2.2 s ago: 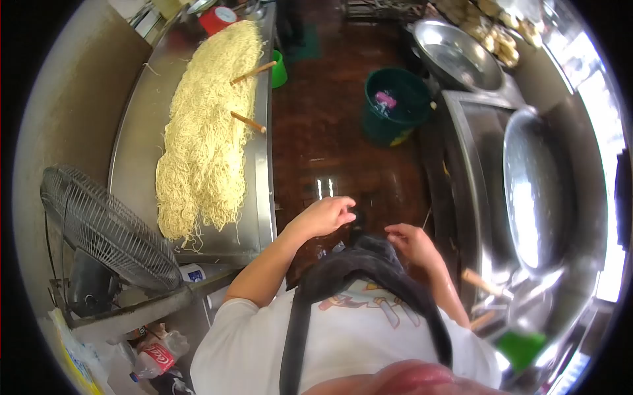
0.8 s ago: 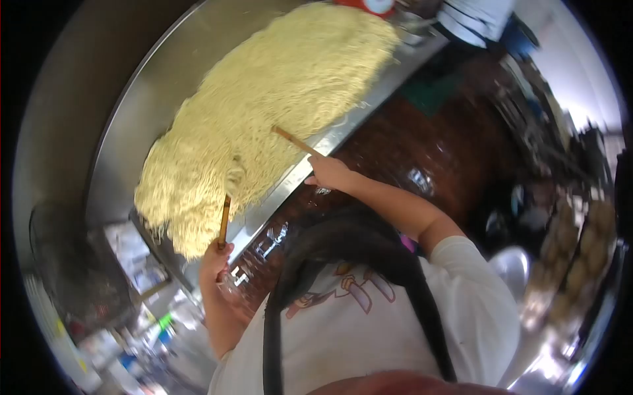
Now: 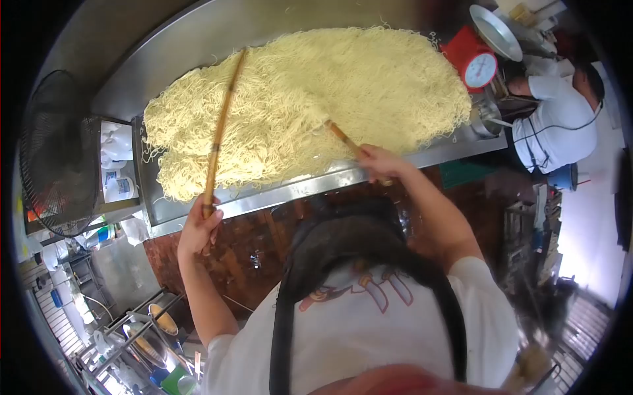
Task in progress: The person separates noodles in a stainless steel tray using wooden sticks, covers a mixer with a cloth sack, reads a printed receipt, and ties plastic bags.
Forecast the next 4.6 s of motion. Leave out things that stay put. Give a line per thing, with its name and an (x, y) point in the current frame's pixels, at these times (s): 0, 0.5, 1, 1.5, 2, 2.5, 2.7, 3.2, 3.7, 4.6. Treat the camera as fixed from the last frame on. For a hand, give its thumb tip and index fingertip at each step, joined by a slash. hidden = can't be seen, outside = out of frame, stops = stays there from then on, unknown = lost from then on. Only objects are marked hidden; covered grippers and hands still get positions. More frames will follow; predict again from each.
wooden stick with dark bands: (220, 138) (308, 111) (356, 99) (317, 134) (356, 110) (331, 131) (363, 105) (382, 86) (376, 98) (376, 107)
reddish-brown wooden stick: (347, 141) (419, 75) (390, 90) (462, 91) (398, 92) (479, 99) (427, 87) (438, 75) (445, 87) (488, 111)
pile of yellow noodles: (302, 107) (327, 83) (333, 88) (344, 76) (332, 90) (355, 74) (338, 92) (353, 82) (349, 85) (378, 78)
left hand: (222, 212)/(217, 204) (286, 182)/(275, 175) (360, 122)/(354, 123) (296, 203)/(286, 200) (356, 139)/(350, 137) (300, 198)/(291, 189) (352, 137)/(343, 132) (377, 115)/(371, 111) (362, 126)/(354, 121) (340, 149)/(330, 139)
right hand: (358, 164)/(358, 159) (461, 110)/(457, 101) (393, 112)/(392, 107) (498, 138)/(489, 121) (399, 116)/(399, 114) (504, 150)/(499, 138) (427, 111)/(425, 103) (435, 104)/(436, 99) (443, 110)/(442, 104) (492, 152)/(490, 142)

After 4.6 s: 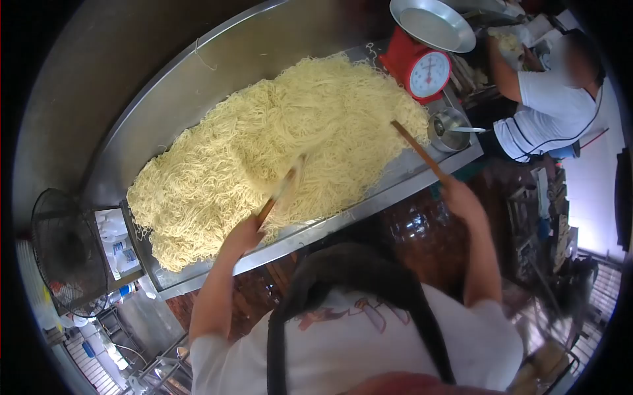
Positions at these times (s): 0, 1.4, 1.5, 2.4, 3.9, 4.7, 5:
wooden stick with dark bands: (275, 197) (225, 216) (219, 202) (283, 173) (204, 224) (252, 197) (200, 247)
reddish-brown wooden stick: (420, 151) (451, 166) (452, 155) (342, 134) (408, 109) (329, 107) (338, 131)
pile of yellow noodles: (282, 153) (261, 164) (259, 166) (266, 161) (235, 163) (242, 173) (218, 184)
left hand: (265, 233)/(256, 224) (209, 260)/(201, 248) (207, 249)/(199, 239) (294, 196)/(289, 191) (201, 280)/(195, 273) (256, 229)/(252, 218) (207, 307)/(204, 301)
right hand: (443, 190)/(442, 176) (486, 215)/(488, 199) (494, 216)/(497, 198) (359, 163)/(364, 158) (480, 158)/(476, 140) (364, 148)/(364, 138) (408, 161)/(404, 150)

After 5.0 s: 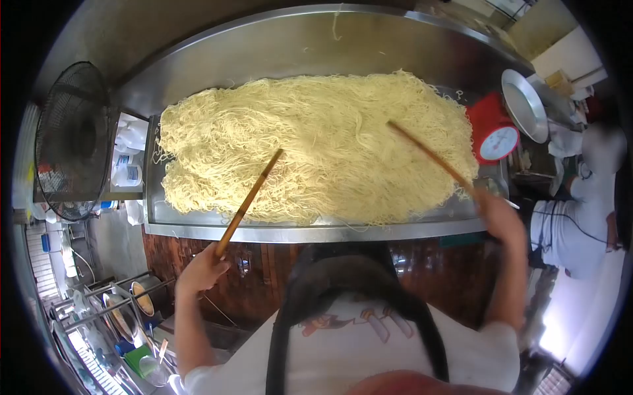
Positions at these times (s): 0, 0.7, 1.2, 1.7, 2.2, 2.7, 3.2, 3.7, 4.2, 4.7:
wooden stick with dark bands: (248, 201) (311, 163) (264, 204) (271, 181) (240, 240) (291, 228) (304, 221) (312, 220) (321, 231) (321, 231)
reddish-brown wooden stick: (435, 158) (387, 122) (362, 177) (328, 180) (361, 224) (328, 211) (378, 209) (381, 214) (396, 223) (396, 223)
pile of yellow noodles: (316, 148) (316, 145) (308, 151) (296, 156) (298, 163) (314, 171) (320, 146) (336, 149) (390, 147) (390, 147)
left hand: (229, 268)/(224, 259) (312, 195)/(305, 186) (255, 240)/(251, 232) (277, 210)/(271, 204) (226, 276)/(223, 268) (299, 256)/(292, 250) (299, 256)/(296, 249) (321, 237)/(310, 230) (455, 240)/(453, 231) (524, 226)/(520, 224)
right hand: (480, 208)/(479, 199) (395, 169)/(398, 163) (380, 209)/(381, 200) (320, 214)/(331, 206) (376, 268)/(380, 255) (330, 251)/(338, 239) (384, 248)/(388, 239) (381, 244)/(388, 234) (488, 283)/(489, 269) (540, 255)/(539, 244)

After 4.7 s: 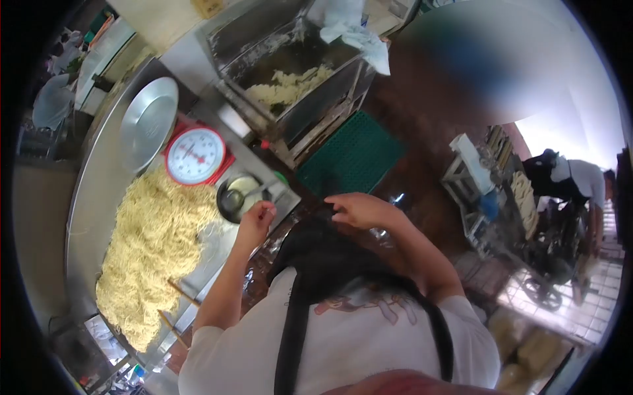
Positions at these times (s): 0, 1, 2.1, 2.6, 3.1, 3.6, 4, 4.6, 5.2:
white printed cloth sack: (354, 38) (405, 34) (348, 72) (352, 54) (344, 35) (343, 31) (347, 33) (304, 55) (295, 57)
left hand: (274, 210)/(272, 210) (409, 23)/(404, 22) (346, 86)/(344, 86) (343, 53)/(340, 59) (343, 46)/(337, 45) (340, 70)/(332, 71) (339, 72)/(331, 77) (233, 105)/(227, 106) (241, 87)/(232, 88)
right hand: (337, 218)/(329, 200) (409, 45)/(400, 26) (369, 51)/(356, 53) (357, 51)/(346, 52) (349, 36)/(337, 35) (358, 15)/(351, 15) (364, 17)/(358, 17) (339, 12)/(336, 12) (314, 32)/(319, 22)

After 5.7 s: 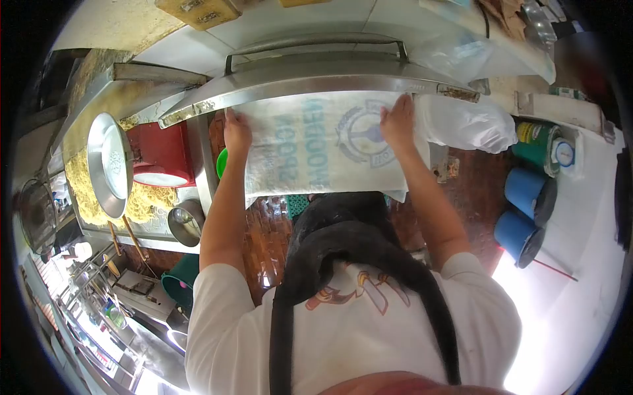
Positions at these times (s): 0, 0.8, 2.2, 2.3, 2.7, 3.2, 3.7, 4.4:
wooden stick with dark bands: (115, 238) (115, 238) (115, 238) (115, 238) (115, 238) (113, 236) (106, 245) (91, 222)
reddish-brown wooden stick: (135, 239) (135, 239) (135, 239) (135, 239) (135, 239) (134, 238) (133, 228) (99, 195)
pile of yellow noodles: (111, 197) (111, 197) (111, 197) (111, 197) (111, 197) (111, 197) (94, 211) (89, 201)
white printed cloth sack: (318, 144) (308, 176) hidden hidden hidden hidden hidden hidden
steel mixer lid with handle: (316, 75) (306, 80) (266, 174) stops
left hand: (239, 113)/(232, 106) (248, 98)/(266, 94) (261, 307)/(261, 306) (256, 312)/(258, 313) (176, 286)/(177, 284) (116, 257)/(112, 256) (103, 268)/(103, 265) (88, 248)/(87, 243)
right hand: (388, 102)/(398, 98) (388, 163)/(392, 144) (233, 296)/(224, 284) (216, 300)/(209, 290) (173, 293)/(170, 284) (131, 260)/(137, 255) (132, 251)/(134, 247) (97, 219)/(98, 212)

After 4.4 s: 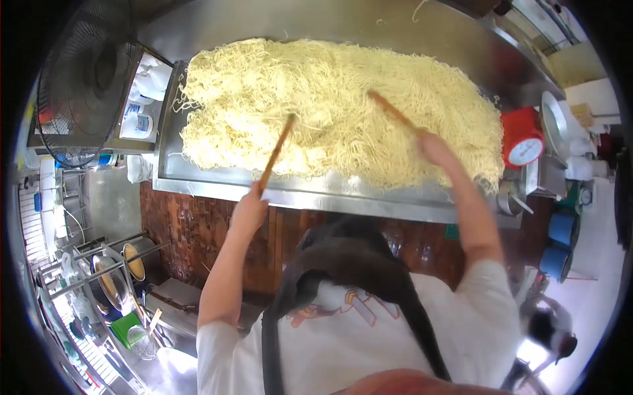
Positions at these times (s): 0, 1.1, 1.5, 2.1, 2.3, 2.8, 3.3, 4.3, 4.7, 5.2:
wooden stick with dark bands: (276, 154) (226, 133) (261, 128) (215, 171) (251, 150) (243, 138) (278, 172) (194, 141) (215, 138) (195, 144)
reddish-brown wooden stick: (397, 115) (355, 128) (310, 148) (350, 179) (325, 148) (377, 148) (359, 169) (303, 102) (276, 124) (327, 118)
pile of yellow noodles: (336, 111) (295, 109) (302, 105) (304, 111) (315, 111) (330, 116) (335, 116) (274, 105) (283, 102) (256, 102)
left hand: (266, 200)/(259, 187) (197, 171)/(197, 158) (243, 148)/(243, 138) (187, 211)/(187, 194) (238, 185)/(237, 170) (233, 189)/(231, 167) (247, 218)/(247, 199) (159, 183)/(165, 167) (200, 153)/(205, 142) (157, 177)/(164, 165)
right hand: (419, 145)/(419, 135) (361, 162)/(369, 150) (299, 170)/(307, 167) (366, 231)/(372, 218) (322, 176)/(330, 169) (373, 197)/(381, 184) (376, 214)/(380, 202) (323, 144)/(332, 126) (267, 149)/(274, 142) (340, 187)/(351, 169)

